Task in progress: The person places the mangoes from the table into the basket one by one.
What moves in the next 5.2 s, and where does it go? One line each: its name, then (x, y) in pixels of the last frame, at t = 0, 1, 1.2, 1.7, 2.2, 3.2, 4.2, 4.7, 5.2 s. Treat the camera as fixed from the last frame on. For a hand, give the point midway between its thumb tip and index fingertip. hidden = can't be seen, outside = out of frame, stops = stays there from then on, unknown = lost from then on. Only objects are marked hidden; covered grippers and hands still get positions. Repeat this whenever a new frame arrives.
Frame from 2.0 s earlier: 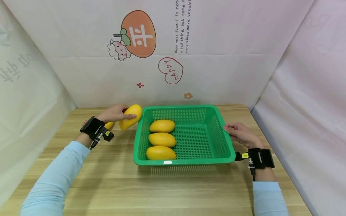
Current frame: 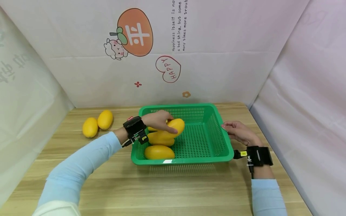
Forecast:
yellow mango: (171, 129) (189, 149) stops
left hand: (176, 131) (194, 149) (194, 152) (194, 153) (197, 145) (164, 108) (117, 102) (110, 108) (107, 113)

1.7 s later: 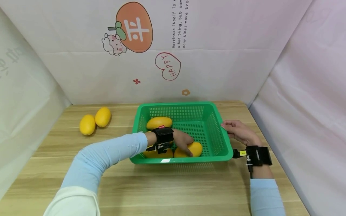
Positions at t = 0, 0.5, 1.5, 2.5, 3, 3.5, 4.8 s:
yellow mango: (103, 117) (103, 117) (103, 117) (103, 117) (103, 117) (101, 116) (113, 114)
left hand: (194, 152) (197, 144) (164, 106) (115, 100) (107, 106) (105, 111) (122, 111)

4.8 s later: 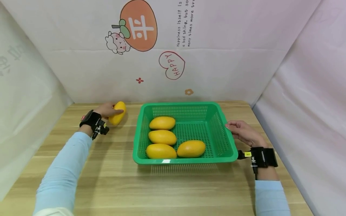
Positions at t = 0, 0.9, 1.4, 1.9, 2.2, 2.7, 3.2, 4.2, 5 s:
yellow mango: (117, 113) (127, 108) (139, 106) (153, 110) (162, 114) (177, 121) (187, 129) (189, 137) (188, 135)
left hand: (125, 111) (135, 105) (147, 104) (160, 108) (169, 113) (184, 121) (194, 128) (198, 136) (195, 130)

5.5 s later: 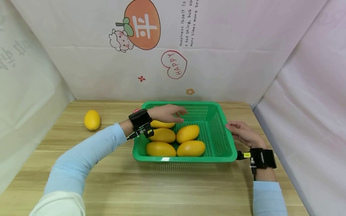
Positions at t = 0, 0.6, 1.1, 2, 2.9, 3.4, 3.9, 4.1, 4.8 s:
yellow mango: (92, 120) (92, 120) (92, 120) (92, 120) (93, 120) (96, 120) (98, 119) (100, 118) (109, 112)
left hand: (188, 118) (166, 106) (139, 99) (105, 104) (95, 116) (100, 122) (104, 119) (106, 117) (117, 112)

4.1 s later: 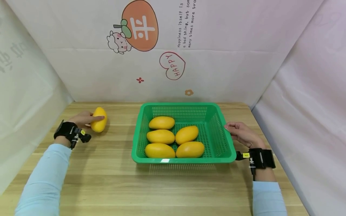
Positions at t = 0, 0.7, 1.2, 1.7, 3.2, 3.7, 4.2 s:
yellow mango: (99, 120) (108, 115) (119, 112) (131, 110) (177, 116) (186, 120) (187, 124)
left hand: (104, 119) (115, 114) (127, 111) (137, 108) (181, 118) (190, 121) (193, 122)

